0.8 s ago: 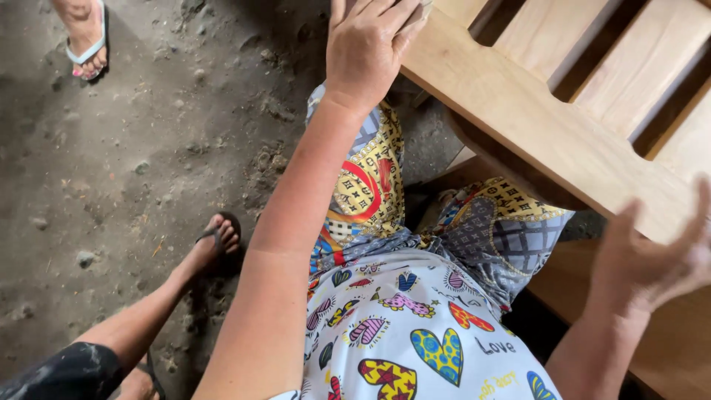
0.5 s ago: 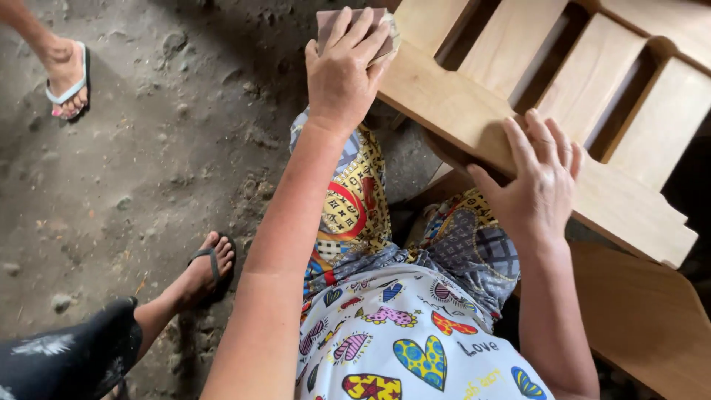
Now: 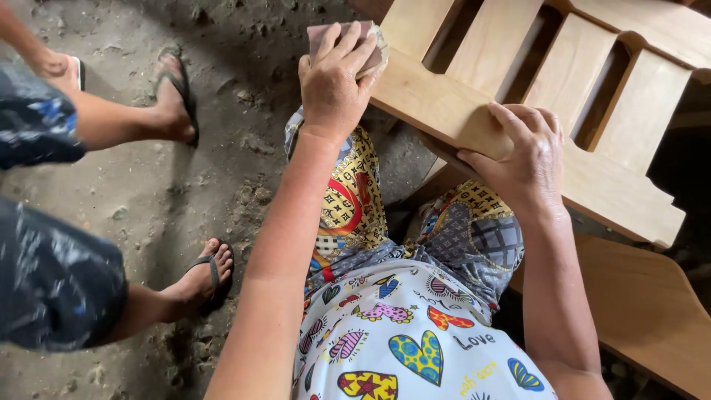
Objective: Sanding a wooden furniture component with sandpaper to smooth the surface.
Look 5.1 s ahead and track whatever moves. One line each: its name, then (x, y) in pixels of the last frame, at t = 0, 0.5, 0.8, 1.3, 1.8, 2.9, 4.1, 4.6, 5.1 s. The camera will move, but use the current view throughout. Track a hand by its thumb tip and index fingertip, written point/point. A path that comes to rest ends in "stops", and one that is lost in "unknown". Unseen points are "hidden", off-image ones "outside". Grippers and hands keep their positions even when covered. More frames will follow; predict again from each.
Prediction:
slatted wooden panel: (531, 61) (538, 99) (543, 106) (542, 97) (550, 98) (552, 98) (554, 99) stops
reddish sandpaper block: (347, 47) (363, 149) (373, 166) (401, 124) (439, 69) (422, 92) (432, 66) (423, 138) (438, 68)
left hand: (382, 67)/(375, 41) (397, 164)/(389, 147) (401, 178)/(396, 172) (427, 139)/(427, 119) (453, 85)/(464, 71) (427, 115)/(447, 102) (437, 82)/(459, 70) (421, 162)/(448, 147) (450, 89)/(466, 78)
right hand: (463, 155)/(491, 108) (512, 219)/(529, 181) (538, 231)/(548, 194) (503, 225)/(515, 181) (480, 202)/(498, 177) (466, 206)/(496, 171) stops

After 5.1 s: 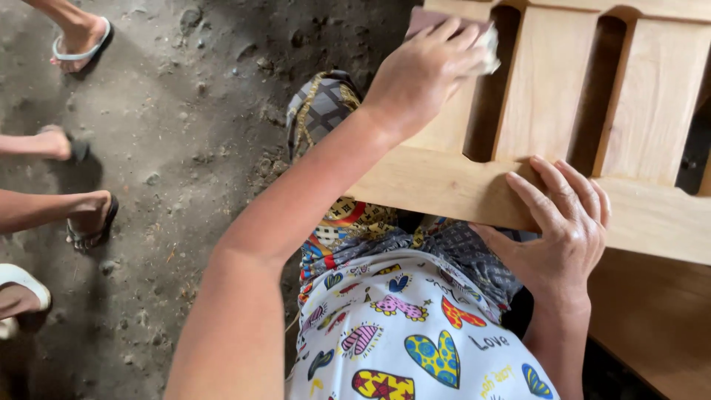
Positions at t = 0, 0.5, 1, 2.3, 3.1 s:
slatted wooden panel: (594, 96) (595, 90) (593, 94) (474, 127) (489, 102)
reddish sandpaper block: (452, 42) (434, 101) (409, 100) (311, 183) (424, 88)
left hand: (466, 68)/(486, 55) (445, 134)/(461, 115) (416, 134)/(441, 102) (321, 204)/(332, 182) (430, 110)/(453, 96)
right hand: (472, 210)/(510, 174) (475, 202)/(508, 167) (505, 204)/(511, 165) (442, 242)/(422, 224) (476, 216)/(472, 198)

